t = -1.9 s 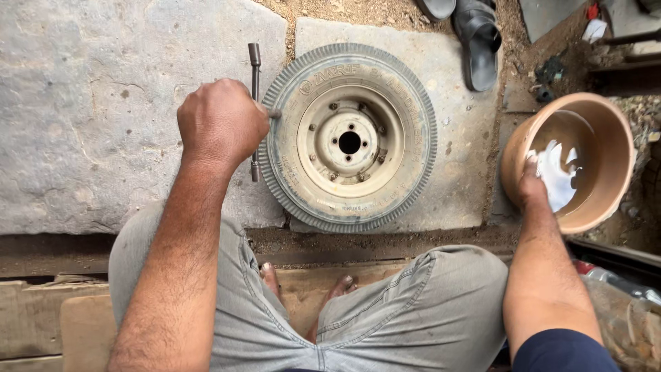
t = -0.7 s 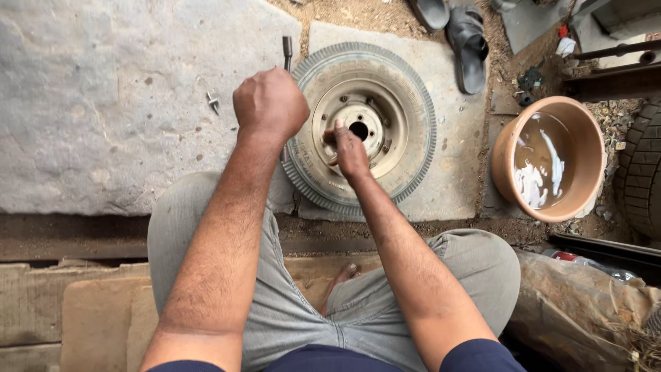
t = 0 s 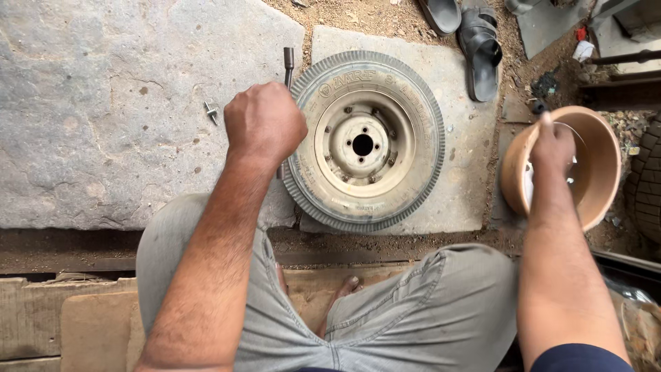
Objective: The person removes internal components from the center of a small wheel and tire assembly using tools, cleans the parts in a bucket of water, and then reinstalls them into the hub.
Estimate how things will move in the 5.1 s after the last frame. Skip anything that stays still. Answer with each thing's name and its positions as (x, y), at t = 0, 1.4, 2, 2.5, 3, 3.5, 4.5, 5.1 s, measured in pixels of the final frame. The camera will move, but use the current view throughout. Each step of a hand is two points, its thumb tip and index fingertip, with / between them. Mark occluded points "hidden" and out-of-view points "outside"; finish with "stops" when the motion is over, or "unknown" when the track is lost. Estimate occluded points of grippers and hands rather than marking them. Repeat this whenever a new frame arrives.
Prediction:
metal cross lug wrench: (287, 112) (283, 120) (288, 116) (289, 114) (283, 109) (321, 103) (408, 139) (381, 137)
left hand: (282, 113)/(278, 119) (285, 119)/(275, 123) (292, 110)/(286, 117) (296, 109)/(289, 118) (293, 113)/(285, 118) (307, 96)/(314, 100) (330, 86)/(318, 94) (337, 104)/(322, 98)
right hand: (546, 119)/(545, 125) (354, 106)/(331, 117) (351, 106)/(350, 103) (354, 104)/(354, 102) (360, 104)/(357, 99) (395, 121)/(415, 96) (401, 128)/(396, 138) (374, 124)/(373, 131)

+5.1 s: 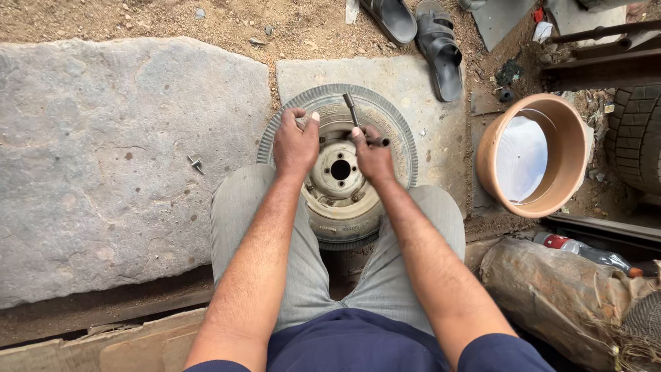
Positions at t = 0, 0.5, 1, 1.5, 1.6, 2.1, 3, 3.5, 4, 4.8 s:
metal cross lug wrench: (362, 139) (350, 147) (356, 148) (365, 154) (364, 150) (364, 151) (367, 135) (360, 120) (373, 117) (357, 143)
left hand: (314, 119)/(301, 115) (341, 140)/(358, 113) (349, 159)/(346, 128) (359, 164)/(354, 137) (361, 161)/(352, 136) (362, 163)/(347, 134) (365, 145)/(354, 122) (351, 135)/(349, 135) (358, 123)/(348, 123) (351, 142)/(333, 138)
right hand: (353, 130)/(353, 134) (340, 143)/(347, 129) (347, 151)/(347, 147) (367, 140)/(363, 170) (366, 140)/(365, 171) (363, 137)/(371, 169) (376, 130)/(365, 155) (391, 150)/(387, 141) (421, 92)/(409, 94) (405, 121)/(396, 119)

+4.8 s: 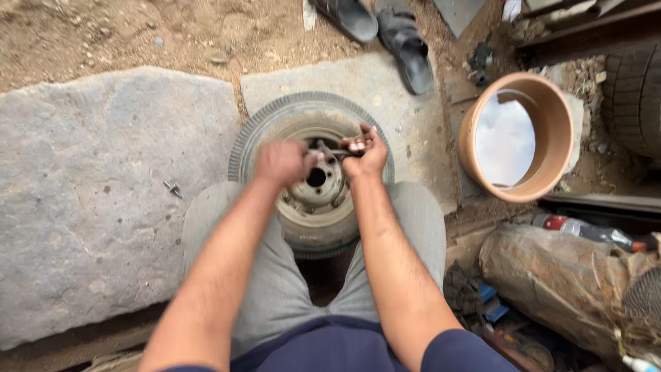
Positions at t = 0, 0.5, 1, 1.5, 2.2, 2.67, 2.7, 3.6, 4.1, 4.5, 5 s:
metal cross lug wrench: (328, 154) (331, 143) (327, 153) (332, 161) (331, 161) (329, 143) (328, 147) (341, 148) (329, 157) (336, 162) (337, 164)
left hand: (322, 154)/(305, 151) (330, 149)/(311, 146) (328, 158)/(308, 158) (329, 163)/(305, 172) (328, 163)/(307, 172) (329, 150)/(308, 150) (330, 149)/(310, 150) (337, 154)/(317, 156) (333, 163)/(313, 162) (336, 167)/(314, 167) (339, 165)/(315, 167)
right hand: (374, 126)/(364, 126) (392, 118)/(374, 129) (384, 125)/(371, 140) (375, 126)/(374, 147) (371, 122)/(373, 143) (377, 113)/(368, 128) (376, 113)/(367, 128) (382, 116)/(368, 129) (383, 121)/(367, 137) (411, 152)/(400, 153) (433, 165)/(414, 154)

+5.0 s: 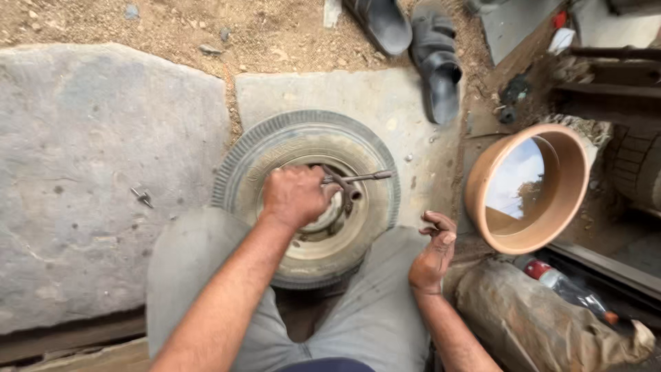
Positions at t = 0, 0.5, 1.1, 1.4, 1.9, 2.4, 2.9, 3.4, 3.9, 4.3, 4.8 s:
metal cross lug wrench: (340, 181) (333, 173) (332, 155) (334, 159) (318, 154) (339, 165) (341, 161) (334, 170) (331, 154) (336, 139) (334, 153)
left hand: (342, 184)/(315, 178) (333, 177)/(321, 185) (318, 173)/(351, 131) (332, 167)/(304, 142) (318, 161)/(303, 158) (340, 163)/(354, 132) (343, 155)/(338, 140) (336, 150)/(332, 131) (341, 148)/(331, 152) (330, 139)/(326, 128) (340, 146)/(334, 117)
right hand: (443, 204)/(424, 183) (381, 106)/(373, 98) (322, 196)/(335, 186) (369, 171)/(367, 156) (296, 160)/(297, 132) (345, 156)/(354, 150) (343, 162)/(357, 157) (336, 170)/(349, 161) (337, 159)/(347, 151) (341, 150)/(346, 135) (340, 152)/(351, 147)

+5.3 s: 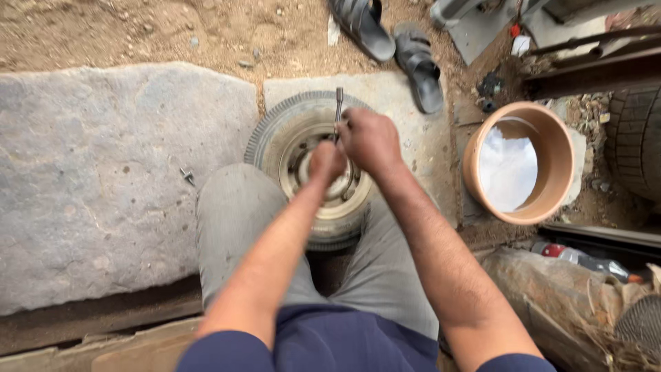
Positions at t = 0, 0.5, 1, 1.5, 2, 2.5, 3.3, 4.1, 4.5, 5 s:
metal cross lug wrench: (337, 132) (336, 132) (344, 134) (340, 135) (337, 136) (340, 140) (333, 130) (341, 118) (335, 116) (357, 120)
left hand: (345, 148)/(336, 159) (329, 144)/(317, 126) (333, 122)/(325, 111) (321, 145)/(318, 150) (350, 103)/(351, 89) (335, 167)/(325, 142) (336, 131)/(334, 118) (345, 118)/(341, 116) (332, 117)/(329, 107) (297, 101)/(296, 96)
right hand: (338, 126)/(348, 121) (370, 129)/(374, 128) (330, 153)/(342, 141) (354, 130)/(348, 122) (329, 175)/(342, 170) (356, 95)/(357, 81) (334, 118)/(349, 120) (343, 115)/(354, 111) (342, 122)/(346, 114) (374, 113)/(372, 106)

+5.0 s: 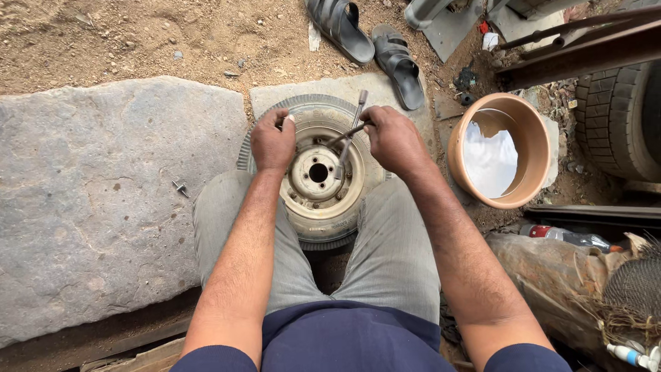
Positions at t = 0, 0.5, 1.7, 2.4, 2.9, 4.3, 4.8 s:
metal cross lug wrench: (350, 134) (356, 141) (339, 146) (340, 154) (324, 144) (335, 157) (326, 147)
left hand: (290, 120)/(289, 115) (315, 133)/(313, 127) (334, 151)/(339, 153) (344, 157)/(327, 147) (325, 146)/(310, 150) (333, 159)/(313, 155) (319, 152)/(302, 150)
right hand: (366, 126)/(364, 119) (362, 137)/(362, 133) (333, 138)/(353, 144) (385, 149)/(368, 153) (362, 119)/(352, 123) (377, 141)/(365, 140) (357, 127)/(347, 131)

